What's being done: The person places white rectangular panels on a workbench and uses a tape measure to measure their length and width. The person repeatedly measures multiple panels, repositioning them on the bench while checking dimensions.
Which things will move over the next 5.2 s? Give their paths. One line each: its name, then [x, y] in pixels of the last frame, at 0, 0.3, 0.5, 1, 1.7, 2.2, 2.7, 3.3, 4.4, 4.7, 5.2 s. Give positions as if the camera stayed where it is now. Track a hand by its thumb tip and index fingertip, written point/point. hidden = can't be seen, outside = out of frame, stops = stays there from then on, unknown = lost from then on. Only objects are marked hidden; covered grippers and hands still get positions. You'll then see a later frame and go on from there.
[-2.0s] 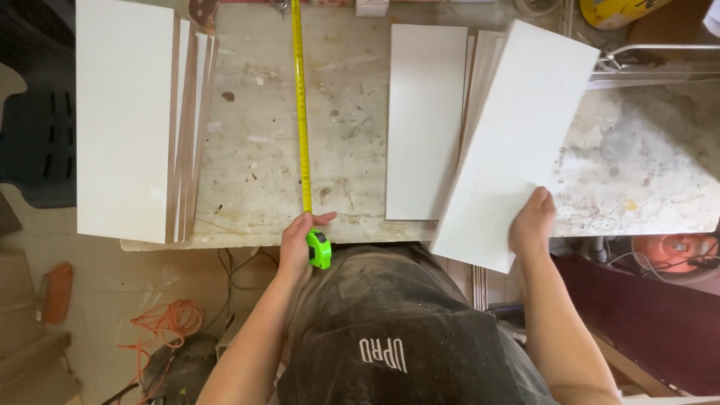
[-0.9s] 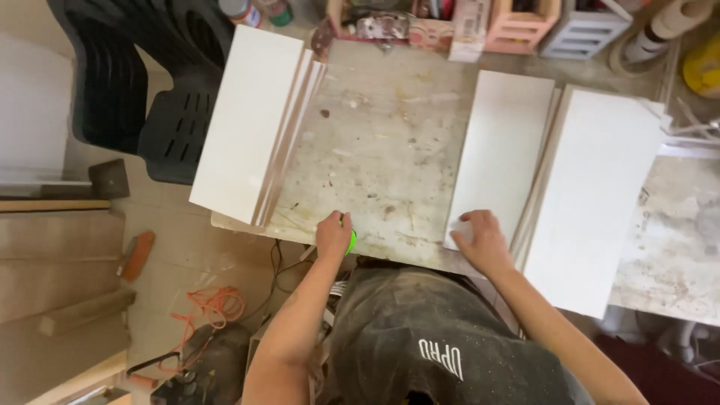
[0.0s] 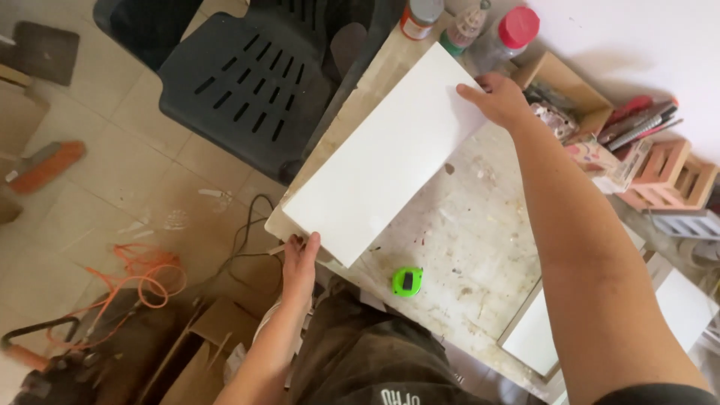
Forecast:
green tape measure: [407, 281] [407, 281] [407, 281] [407, 281] [407, 281] [407, 281] [407, 281] [407, 281] [407, 281] [413, 284] [500, 284]
stack of four white panels: [385, 155] [379, 155] [379, 160] [378, 189] [511, 232] [530, 234] [520, 249] [490, 240] [520, 249] [517, 253] [535, 251]
left hand: [315, 234]/[294, 231] [324, 220]/[311, 220] [325, 221]/[315, 218] [326, 251]/[293, 219] [440, 270]/[415, 227] [442, 263]/[406, 211] [432, 258]/[401, 207] [419, 251]/[400, 215] [429, 257]/[396, 212] [437, 309]/[413, 264] [520, 308]/[516, 269]
right hand: [460, 89]/[479, 86] [442, 95]/[472, 90] [445, 104]/[462, 100] [466, 143]/[469, 116] [593, 231]/[604, 191] [629, 232]/[622, 202] [614, 270]/[619, 237] [553, 266]/[575, 246] [549, 278]/[604, 243] [525, 277]/[551, 236] [547, 284]/[552, 253]

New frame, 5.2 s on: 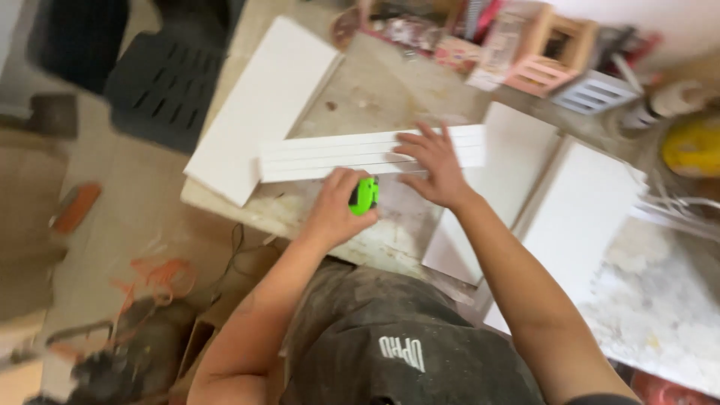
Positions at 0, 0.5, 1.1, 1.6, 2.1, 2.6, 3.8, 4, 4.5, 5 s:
green tape measure: [363, 196] [381, 166] [318, 158] [339, 158] [210, 165] [210, 169] [210, 168] [208, 167] [209, 174] [208, 174]
stack of four white panels: [372, 153] [367, 154] [371, 158] [375, 157] [378, 158] [377, 161] [358, 159] stops
left hand: [376, 211]/[365, 176] [387, 180]/[379, 158] [350, 139]/[346, 144] [368, 148]/[363, 150] [245, 151]/[244, 152] [239, 155]/[241, 154] [240, 149]/[241, 154] [238, 147]/[239, 154] [240, 154]/[241, 162] [240, 154]/[241, 164]

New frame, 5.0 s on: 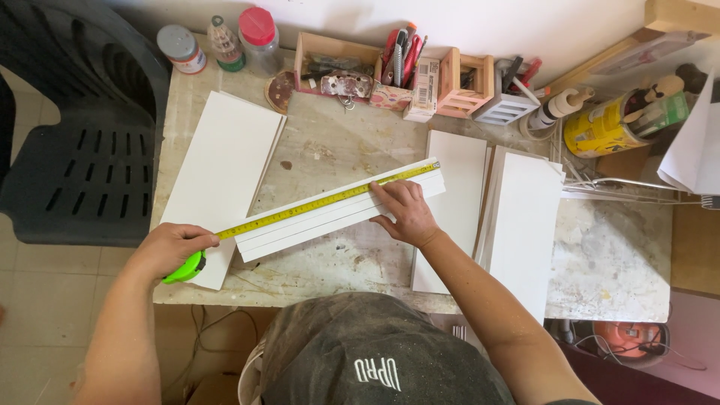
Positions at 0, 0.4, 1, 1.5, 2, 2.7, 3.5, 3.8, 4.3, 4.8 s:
green tape measure: [187, 267] [189, 267] [196, 268] [196, 268] [196, 268] [200, 267] [197, 278] [201, 282] stops
stack of four white panels: [340, 210] [340, 211] [351, 206] [352, 205] [354, 205] [346, 207] [341, 211] [354, 204] stops
left hand: [217, 237]/[218, 245] [218, 237]/[218, 243] [224, 241]/[223, 241] [219, 245]/[222, 245] [221, 245]/[223, 247] [228, 239]/[226, 243] [227, 250]/[224, 252] [232, 257]/[229, 255] stops

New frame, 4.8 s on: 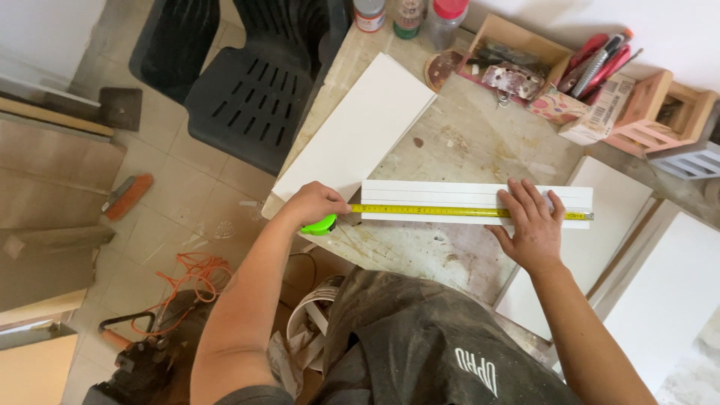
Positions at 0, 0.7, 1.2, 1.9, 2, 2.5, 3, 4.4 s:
green tape measure: [319, 224] [323, 231] [314, 231] [322, 237] [323, 237] [320, 231] [320, 232] [338, 236]
stack of four white panels: [476, 204] [460, 201] [459, 201] [477, 202] [478, 203] [478, 203] [479, 205] [465, 204]
left hand: [352, 214]/[348, 211] [354, 222]/[351, 222] [345, 221]/[342, 222] [354, 226]/[351, 227] [355, 226]/[352, 227] [351, 222]/[348, 222] [352, 224]/[350, 224] [368, 240]/[360, 168]
right hand: [487, 225]/[501, 192] [487, 223]/[496, 193] [498, 223]/[494, 194] [503, 223]/[500, 194] [501, 224]/[500, 194] [499, 224]/[501, 194] [506, 225]/[502, 195] [544, 234]/[584, 181]

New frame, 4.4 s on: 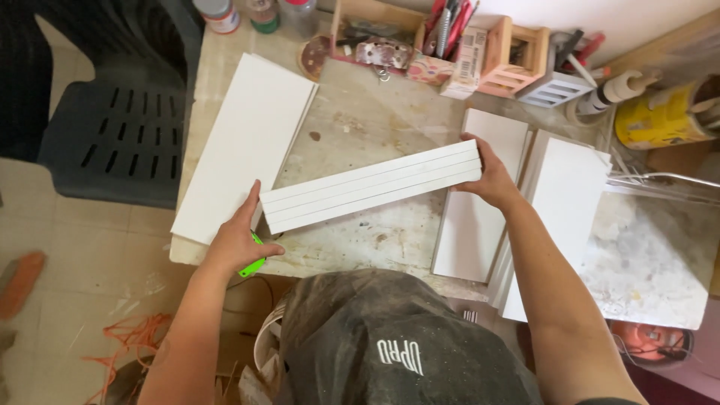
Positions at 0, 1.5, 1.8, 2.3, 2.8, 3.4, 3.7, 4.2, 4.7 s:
green tape measure: [253, 260] [307, 306] [233, 279] [223, 270] [245, 301] [256, 313] [229, 301] [191, 286] [183, 296]
white rectangular panel: [245, 150] [245, 150] [240, 155] [238, 163] [273, 172] [297, 186] [260, 179] [244, 198] [240, 197]
white rectangular panel: hidden hidden hidden hidden [177, 194] [227, 215] [185, 197] [134, 197] [134, 197]
left hand: [286, 253]/[256, 182] [324, 276]/[313, 279] [218, 246]/[214, 247] [204, 253]/[207, 256] [235, 273]/[214, 269] [258, 286]/[233, 271] [223, 270]/[201, 258] [168, 253]/[171, 261] [147, 263]/[177, 267]
right hand: [450, 192]/[468, 134] [348, 116]/[362, 88] [274, 93]/[289, 61] [273, 97]/[286, 71] [315, 115]/[306, 84] [344, 117]/[333, 97] [308, 100]/[310, 76] [308, 126]/[321, 117] [288, 113]/[310, 114]

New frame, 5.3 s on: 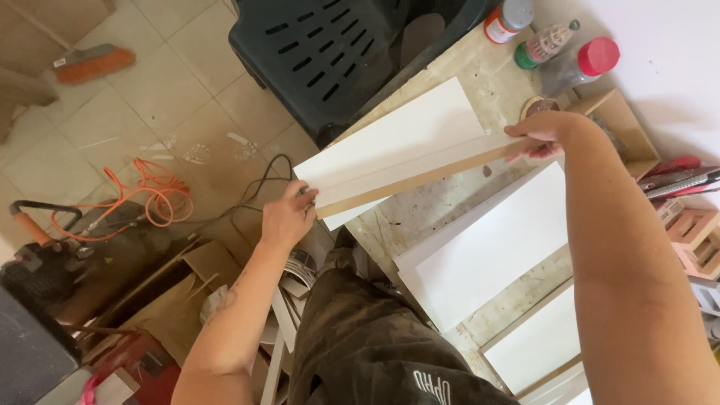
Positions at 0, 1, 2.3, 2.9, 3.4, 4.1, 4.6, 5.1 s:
green tape measure: hidden [313, 241] [331, 286] [334, 277] [478, 251] [372, 236] [451, 215] [442, 229]
white rectangular panel: [416, 169] [382, 156] [455, 199] [455, 199] [530, 171] [452, 207] stops
white rectangular panel: [388, 137] hidden [512, 222] [523, 231] [662, 217] [591, 246] [572, 235] [571, 236]
left hand: [313, 205]/[316, 194] [328, 208]/[309, 201] [358, 273]/[352, 239] [356, 258]/[357, 246] [527, 269]/[508, 158] [406, 217]/[397, 210] [481, 197]/[471, 199] [462, 207]/[452, 207]
right hand: [504, 127]/[514, 138] [450, 108]/[467, 95] [469, 209]/[470, 180] [474, 204]/[471, 180] [478, 220]/[475, 197] [485, 209]/[488, 193] [479, 210]/[486, 199] [481, 207]/[486, 200]

